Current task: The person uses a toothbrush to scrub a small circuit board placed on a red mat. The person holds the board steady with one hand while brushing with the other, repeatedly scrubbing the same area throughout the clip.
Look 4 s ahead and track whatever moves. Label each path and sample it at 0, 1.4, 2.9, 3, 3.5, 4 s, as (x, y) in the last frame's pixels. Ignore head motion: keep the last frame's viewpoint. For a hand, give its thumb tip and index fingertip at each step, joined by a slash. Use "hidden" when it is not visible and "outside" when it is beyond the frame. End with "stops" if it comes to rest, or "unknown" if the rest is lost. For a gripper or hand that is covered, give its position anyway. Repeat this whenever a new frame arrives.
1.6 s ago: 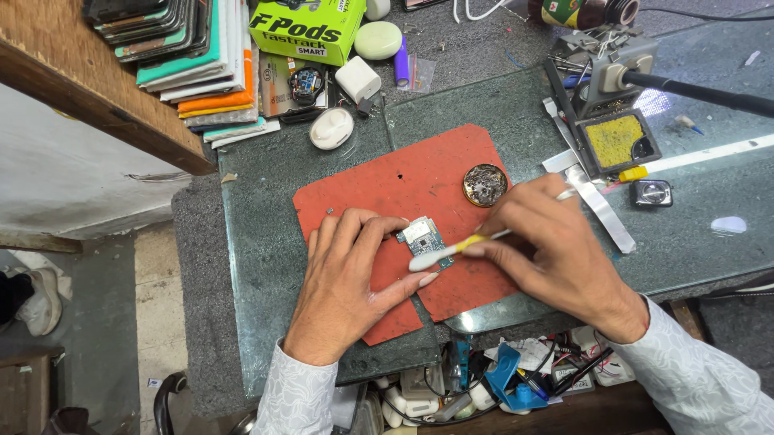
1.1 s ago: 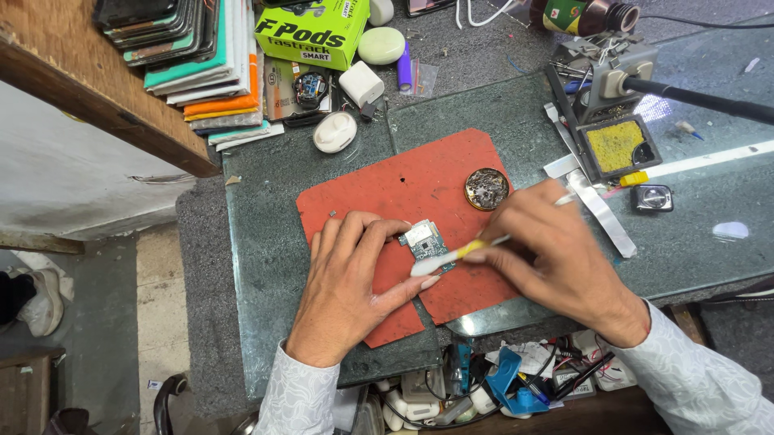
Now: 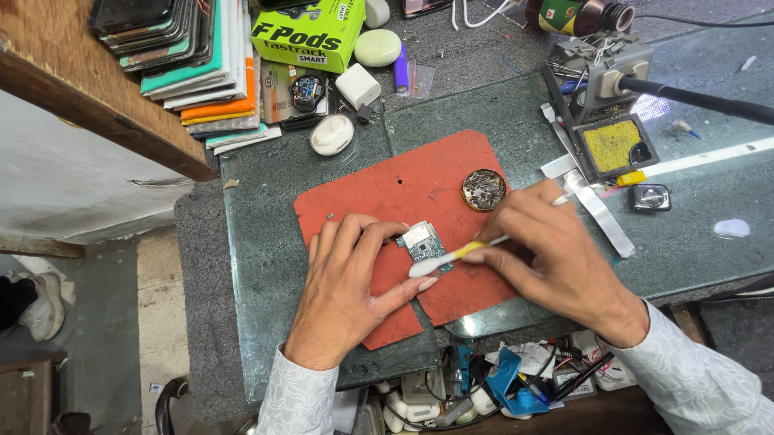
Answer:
white and yellow toothbrush: (473, 248) (479, 238) (476, 243) (476, 244) (481, 234) (476, 244)
right hand: (472, 262)/(487, 247) (477, 251)/(496, 234) (474, 259)/(488, 242) (475, 259)/(489, 242) (478, 247)/(495, 229) (479, 255)/(493, 239)

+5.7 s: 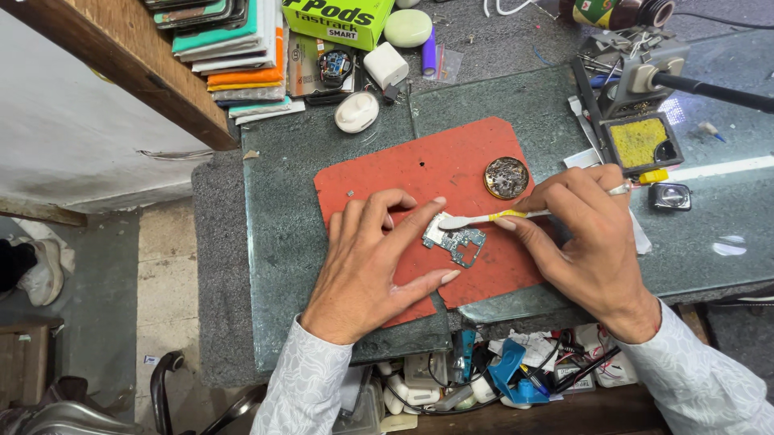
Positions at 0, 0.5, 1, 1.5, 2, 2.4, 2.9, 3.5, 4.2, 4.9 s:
white and yellow toothbrush: (505, 215) (502, 231) (508, 221) (505, 224) (509, 221) (504, 225) (508, 220) (502, 234) (507, 223) (512, 218)
left hand: (452, 283)/(436, 205) (445, 275)/(434, 224) (443, 275)/(429, 233) stops
right hand: (511, 224)/(526, 213) (509, 238)/(525, 225) (510, 234)/(527, 223) (510, 238)/(525, 228) (509, 234)/(527, 224) (510, 232)/(526, 220) (512, 231)/(528, 221) (507, 243)/(522, 227) (509, 235)/(524, 225) (509, 230)/(529, 219)

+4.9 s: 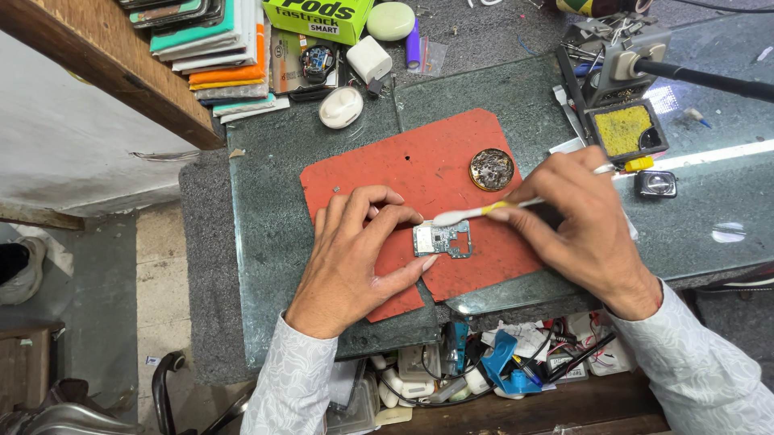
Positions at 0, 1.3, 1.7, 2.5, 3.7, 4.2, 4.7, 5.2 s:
white and yellow toothbrush: (497, 208) (483, 228) (492, 212) (493, 211) (486, 226) (483, 227) (486, 220) (494, 207)

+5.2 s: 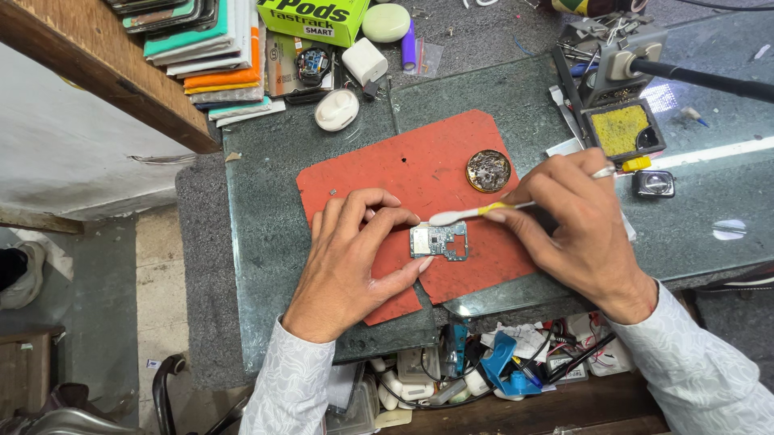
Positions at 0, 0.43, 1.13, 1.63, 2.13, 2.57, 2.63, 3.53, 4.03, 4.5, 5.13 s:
white and yellow toothbrush: (493, 208) (485, 224) (490, 217) (491, 214) (493, 213) (485, 222) (491, 213) (493, 212) (484, 226) (490, 217) (486, 226)
right hand: (496, 219)/(516, 207) (489, 228)/(510, 217) (489, 227)/(510, 211) (491, 225)/(510, 210) (493, 225)/(511, 211) (487, 235)/(502, 217) (491, 224)/(511, 209) (492, 225)/(511, 209) (488, 236)/(504, 219) (492, 227)/(511, 211) (489, 235)/(506, 218)

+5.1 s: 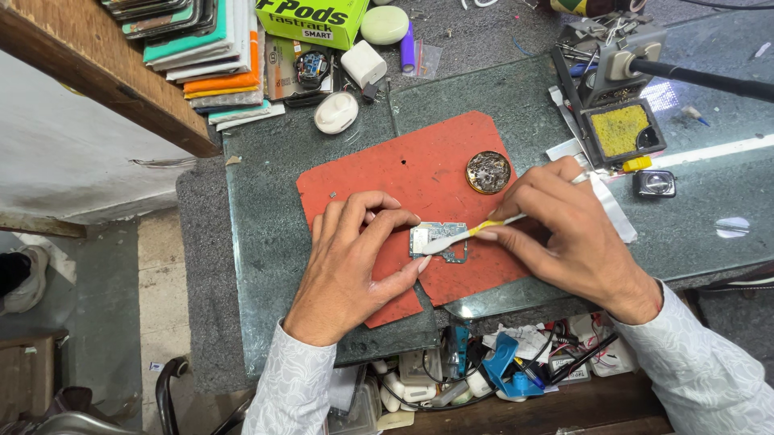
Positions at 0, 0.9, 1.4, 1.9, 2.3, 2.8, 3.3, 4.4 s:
white and yellow toothbrush: (484, 227) (490, 219) (486, 224) (485, 226) (495, 212) (495, 211) (492, 218) (496, 210)

